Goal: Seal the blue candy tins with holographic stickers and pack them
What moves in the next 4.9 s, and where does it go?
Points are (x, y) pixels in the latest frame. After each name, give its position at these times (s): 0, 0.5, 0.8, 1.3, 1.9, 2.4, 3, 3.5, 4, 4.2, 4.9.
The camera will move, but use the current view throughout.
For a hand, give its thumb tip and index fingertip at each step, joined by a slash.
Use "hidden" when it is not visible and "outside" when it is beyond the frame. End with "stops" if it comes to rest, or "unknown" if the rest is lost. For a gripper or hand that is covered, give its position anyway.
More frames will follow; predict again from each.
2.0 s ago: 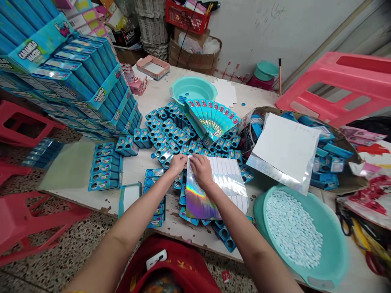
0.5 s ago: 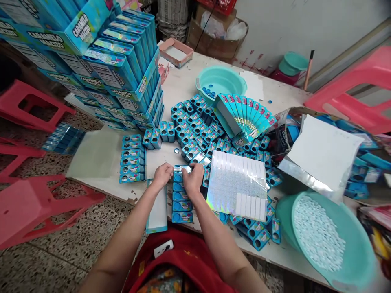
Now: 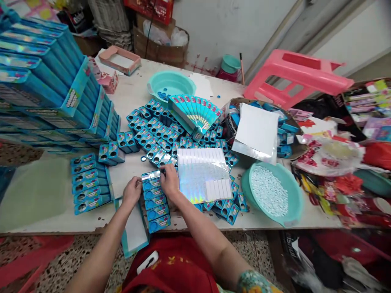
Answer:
holographic sticker sheet: (203, 175) (204, 174) (209, 174) (223, 187) (234, 196) (218, 190) (203, 186) (201, 187) (203, 180) (206, 182) (206, 182)
holographic sticker strip: hidden hidden hidden hidden hidden hidden hidden hidden (244, 188) (233, 189) (151, 190)
left hand: (140, 181)/(141, 181) (187, 164)/(181, 162) (187, 165)/(181, 159) (207, 174)/(198, 158) (217, 172)/(211, 168) (218, 171)/(208, 170) (231, 171)/(227, 173) (229, 172)/(226, 174) (236, 168)/(235, 162) (233, 190)/(230, 184) (147, 193)/(146, 197)
right hand: (165, 173)/(162, 168) (224, 165)/(228, 163) (234, 166)/(236, 164) (265, 177)/(265, 169) (284, 188)/(281, 190) (251, 172)/(247, 173) (235, 174)/(233, 167) (232, 184)/(230, 174) (249, 191)/(247, 192) (239, 193)/(237, 193) (156, 187)/(158, 190)

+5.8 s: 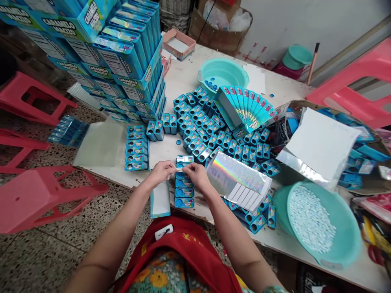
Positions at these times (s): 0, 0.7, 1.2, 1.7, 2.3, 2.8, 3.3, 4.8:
holographic sticker sheet: (238, 182) (238, 182) (238, 177) (227, 177) (234, 174) (240, 177) stops
holographic sticker strip: hidden hidden hidden hidden (269, 189) (193, 181) (181, 173) hidden
left hand: (176, 169)/(175, 171) (177, 165)/(176, 163) (234, 163)/(232, 154) (261, 169)/(257, 172) (271, 166)/(271, 162) (193, 182)/(193, 179) (176, 173)/(177, 172) (263, 164)/(258, 167)
right hand: (183, 167)/(185, 172) (188, 165)/(193, 163) (257, 180)/(258, 176) (264, 180)/(266, 172) (290, 191)/(287, 193) (205, 181)/(203, 182) (190, 174)/(192, 172) (268, 175)/(273, 167)

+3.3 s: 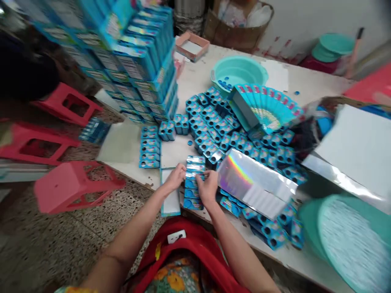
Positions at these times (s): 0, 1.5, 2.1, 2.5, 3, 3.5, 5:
holographic sticker strip: hidden hidden hidden (300, 197) (247, 199) (192, 184) hidden
left hand: (187, 173)/(188, 172) (286, 171)/(279, 173) (289, 174)/(282, 176) (290, 170)/(285, 172) (247, 201)/(243, 205) (187, 182)/(187, 183) (283, 166)/(275, 169)
right hand: (201, 175)/(203, 174) (292, 183)/(299, 175) (290, 188)/(292, 180) (320, 204)/(314, 205) (261, 202)/(258, 204) (199, 184)/(198, 185) (280, 179)/(286, 169)

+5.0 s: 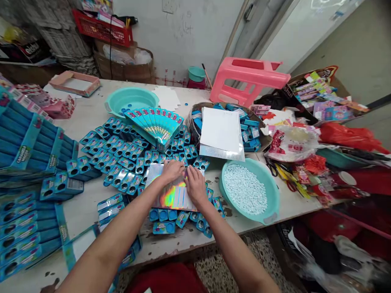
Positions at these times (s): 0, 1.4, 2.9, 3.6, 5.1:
holographic sticker sheet: (174, 188) (167, 194) (173, 186) (177, 188) (177, 188)
display tray of blue candy tins: (115, 218) (115, 218) (115, 218) (115, 218) (117, 238)
holographic sticker strip: hidden (116, 254) hidden (124, 246) (124, 246)
holographic sticker strip: hidden hidden (183, 178) (110, 271) (104, 276)
left hand: (183, 167)/(182, 172) (94, 263)/(96, 263) (180, 165)/(180, 169) (103, 270)/(108, 267) (82, 238)/(110, 222)
right hand: (185, 178)/(186, 168) (116, 247)/(117, 250) (187, 179)/(185, 178) (124, 258)/(125, 260) (110, 238)/(118, 223)

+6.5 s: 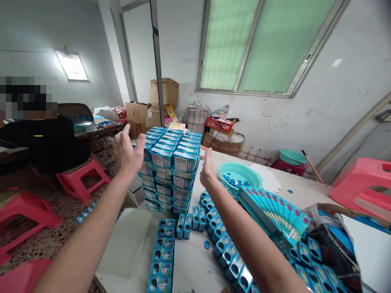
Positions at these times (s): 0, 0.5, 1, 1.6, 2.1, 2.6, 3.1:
small round blue cap: (207, 245) (207, 245) (207, 245) (207, 245) (207, 245) (207, 275) outside
left hand: (147, 141)/(136, 130) (195, 187)/(188, 168) (202, 185)/(189, 165) outside outside (218, 256)/(217, 249) outside

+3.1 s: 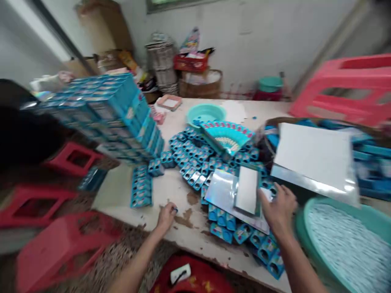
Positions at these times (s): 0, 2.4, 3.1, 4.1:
display tray of blue candy tins: (141, 187) (141, 187) (157, 211) (163, 210)
small round blue cap: (174, 211) hidden hidden (169, 182)
right hand: (257, 189)/(268, 182) (179, 213)/(182, 202) (155, 210)/(163, 201) (164, 178)/(164, 177)

